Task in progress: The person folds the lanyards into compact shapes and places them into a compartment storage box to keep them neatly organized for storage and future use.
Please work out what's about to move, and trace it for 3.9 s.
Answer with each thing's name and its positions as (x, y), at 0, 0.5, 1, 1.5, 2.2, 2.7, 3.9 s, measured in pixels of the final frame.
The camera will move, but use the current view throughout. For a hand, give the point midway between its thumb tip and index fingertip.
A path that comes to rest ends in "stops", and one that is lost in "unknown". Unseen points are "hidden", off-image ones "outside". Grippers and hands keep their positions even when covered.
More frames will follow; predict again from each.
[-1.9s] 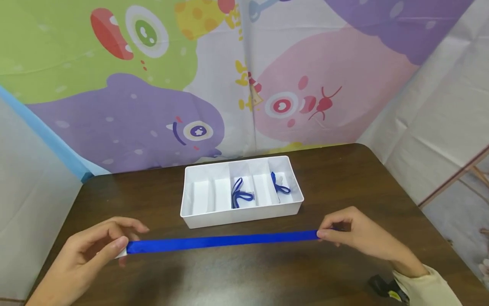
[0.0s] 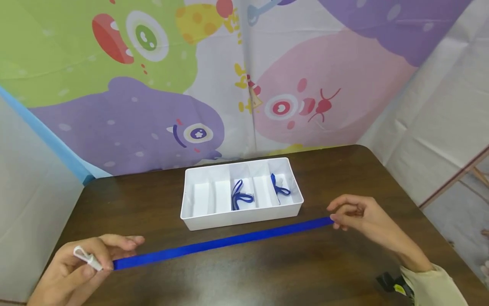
blue lanyard with white clip: (218, 243) (228, 251) (232, 268) (231, 278) (227, 278) (230, 271) (237, 233)
left hand: (117, 256) (142, 232) (165, 240) (187, 243) (219, 238) (229, 232) (219, 235)
right hand: (325, 210) (320, 210) (308, 218) (291, 226) (260, 234) (249, 232) (270, 211)

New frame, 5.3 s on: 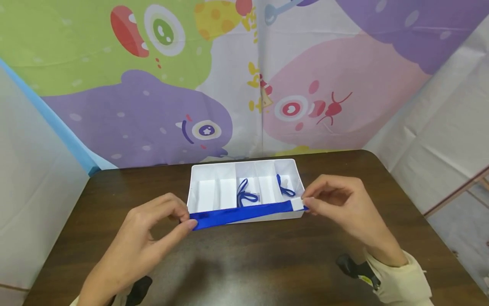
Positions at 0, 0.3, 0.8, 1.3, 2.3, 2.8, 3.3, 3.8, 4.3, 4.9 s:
blue lanyard with white clip: (246, 213) (247, 214) (239, 217) (240, 233) (246, 228) (248, 226) (240, 227) (240, 247) (240, 246) (243, 231)
left hand: (194, 222) (189, 223) (186, 223) (187, 252) (207, 238) (213, 229) (222, 225) (242, 240) (243, 237) (233, 236)
right hand: (299, 198) (301, 199) (300, 201) (300, 202) (287, 208) (281, 212) (266, 220) (250, 237) (247, 241) (264, 224)

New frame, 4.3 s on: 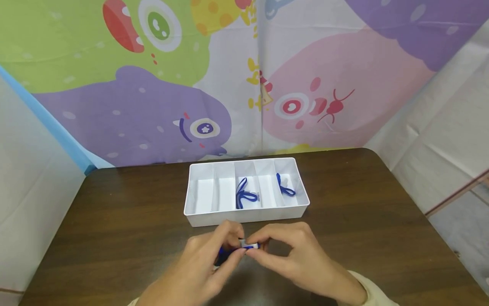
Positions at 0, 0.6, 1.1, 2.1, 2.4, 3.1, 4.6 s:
blue lanyard with white clip: (239, 249) (243, 234) (246, 230) (246, 252) (247, 251) (245, 247) (242, 246)
left hand: (243, 240) (232, 240) (226, 237) (229, 265) (228, 264) (225, 261) (245, 237)
right hand: (247, 245) (264, 226) (271, 223) (270, 232) (270, 233) (270, 231) (251, 237)

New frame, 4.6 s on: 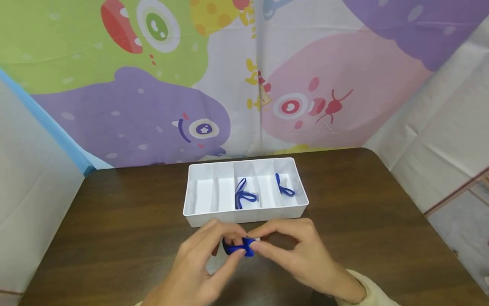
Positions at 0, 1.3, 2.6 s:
blue lanyard with white clip: (241, 247) (249, 255) hidden
left hand: (244, 237) (239, 258) unknown
right hand: (250, 238) (249, 254) unknown

